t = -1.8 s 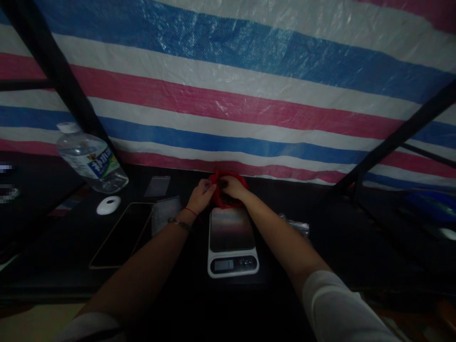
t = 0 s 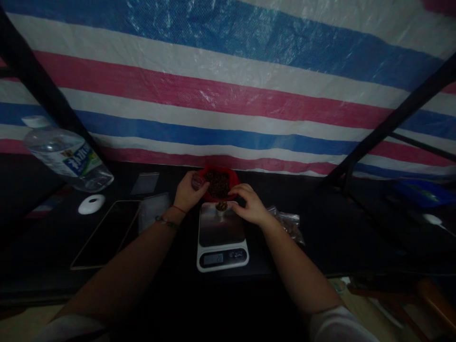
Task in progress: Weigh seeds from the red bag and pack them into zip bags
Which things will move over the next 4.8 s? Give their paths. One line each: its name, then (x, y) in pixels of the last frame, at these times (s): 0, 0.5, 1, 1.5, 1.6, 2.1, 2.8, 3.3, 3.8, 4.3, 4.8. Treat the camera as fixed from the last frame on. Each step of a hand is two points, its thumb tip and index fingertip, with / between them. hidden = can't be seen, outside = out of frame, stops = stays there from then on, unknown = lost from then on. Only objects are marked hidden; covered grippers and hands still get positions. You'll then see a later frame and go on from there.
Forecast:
small clear plastic cup: (222, 207) (222, 207) (222, 207) (222, 207) (222, 207) (226, 203) (224, 194) (223, 196) (224, 196) (234, 188) (234, 189)
small clear zip bag: (197, 181) (198, 181) (199, 182) (199, 184) (199, 183) (201, 185) (214, 196) (215, 201) (215, 201) (201, 194) (195, 193)
left hand: (208, 184)/(201, 175) (210, 185)/(197, 173) (211, 187)/(201, 176) (211, 186)/(202, 179) (211, 186)/(202, 179) (213, 189)/(204, 181) (224, 205)/(220, 189) (226, 206)/(223, 190) (227, 208)/(224, 189) (202, 179)/(205, 176) (189, 174)/(206, 177)
right hand: (230, 204)/(227, 196) (233, 199)/(229, 197) (240, 192)/(234, 192) (229, 211)/(225, 193) (225, 218)/(222, 195) (223, 212)/(222, 198) (224, 203)/(228, 190) (227, 203)/(228, 183) (229, 203)/(229, 185) (234, 194)/(242, 173) (240, 188)/(236, 176)

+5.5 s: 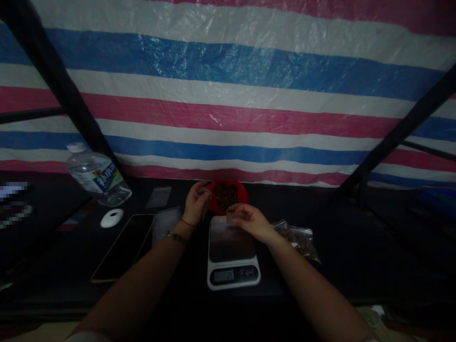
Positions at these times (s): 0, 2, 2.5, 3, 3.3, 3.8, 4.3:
small clear zip bag: (204, 201) (244, 197) (247, 198) (239, 201) (243, 193) (238, 179) (241, 178)
left hand: (207, 191)/(206, 183) outside outside unknown
right hand: (233, 220)/(234, 217) (247, 185)/(241, 184) (252, 187)/(248, 189) (243, 189)/(238, 190) (246, 179)/(241, 179) (247, 172)/(246, 173) (248, 169)/(247, 170)

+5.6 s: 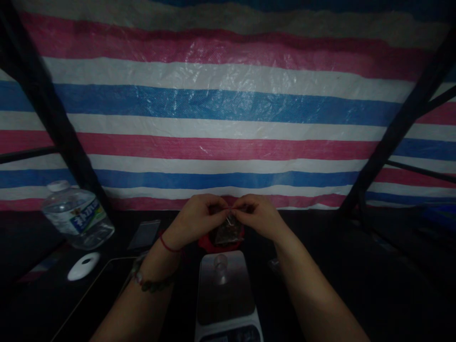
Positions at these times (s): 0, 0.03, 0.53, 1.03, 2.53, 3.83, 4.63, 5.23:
small clear zip bag: (229, 227) (229, 227) (226, 219) (232, 217) (268, 236) hidden hidden hidden
small clear zip bag: hidden hidden hidden hidden (156, 264) (156, 231) (214, 206) (226, 209)
left hand: (229, 212)/(229, 215) (230, 213)/(229, 216) (222, 209)/(220, 211) (225, 208)/(223, 210) (161, 285)/(157, 290) (150, 252)/(151, 242) (212, 212)/(215, 212) (229, 206)/(230, 210)
right hand: (233, 212)/(231, 213) (233, 213)/(231, 213) (234, 206)/(234, 209) (239, 203)/(237, 206) (262, 216)/(258, 215) (211, 235)/(208, 232) (211, 225)/(209, 202) (229, 208)/(221, 202)

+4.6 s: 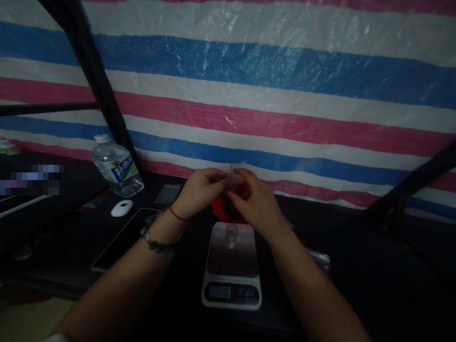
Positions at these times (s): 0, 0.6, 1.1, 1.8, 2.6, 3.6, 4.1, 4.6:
small clear zip bag: (234, 177) (246, 182) (242, 184) (242, 183) (245, 184) (244, 183) (239, 185) (238, 190)
left hand: (231, 182)/(233, 183) (249, 179)/(249, 183) (247, 183)/(246, 189) (247, 179)/(243, 187) (248, 182)/(246, 188) (239, 185)/(238, 192) (244, 192)/(247, 187) (245, 203)/(253, 184)
right hand: (229, 193)/(230, 172) (249, 181)/(241, 174) (245, 188)/(237, 189) unknown

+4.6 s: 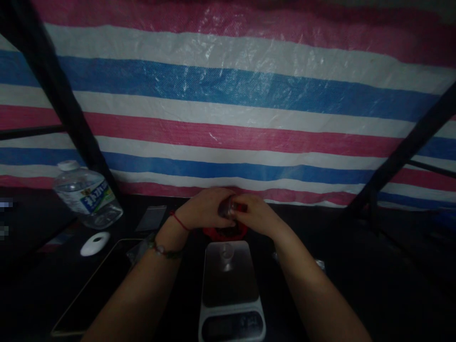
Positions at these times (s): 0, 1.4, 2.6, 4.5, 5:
red plastic bag of seeds: (226, 230) (227, 219) (225, 221) stops
small clear zip bag: (228, 208) (208, 210) (210, 203) hidden hidden
left hand: (236, 222)/(243, 200) (213, 213)/(207, 215) (213, 205)/(211, 205) unknown
right hand: (233, 213)/(227, 214) (241, 210)/(245, 210) (242, 213)/(241, 212) (242, 217)/(233, 214) (245, 207)/(244, 206)

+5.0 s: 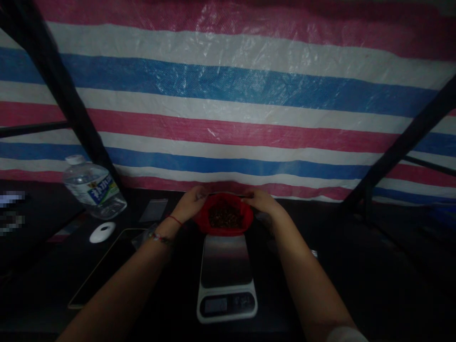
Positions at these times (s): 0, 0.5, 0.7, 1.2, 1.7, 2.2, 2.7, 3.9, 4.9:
small clear zip bag: hidden (219, 216) (218, 218) (215, 216) (213, 213) (209, 210) (210, 212) (211, 216) (208, 212)
left hand: (207, 198)/(208, 197) (219, 217)/(219, 217) (220, 221)/(219, 219) (218, 219)/(215, 220) (216, 215)/(220, 212) (211, 207)/(214, 201) (213, 212)/(214, 209) (214, 216)/(212, 220) (212, 209)/(216, 203)
right hand: (242, 200)/(241, 199) (232, 219)/(225, 207) (238, 215)/(234, 211) (229, 222)/(226, 219) (220, 222)/(220, 220) (219, 217)/(216, 204) (217, 218)/(216, 210) (224, 220)/(220, 219) (218, 221)/(214, 211)

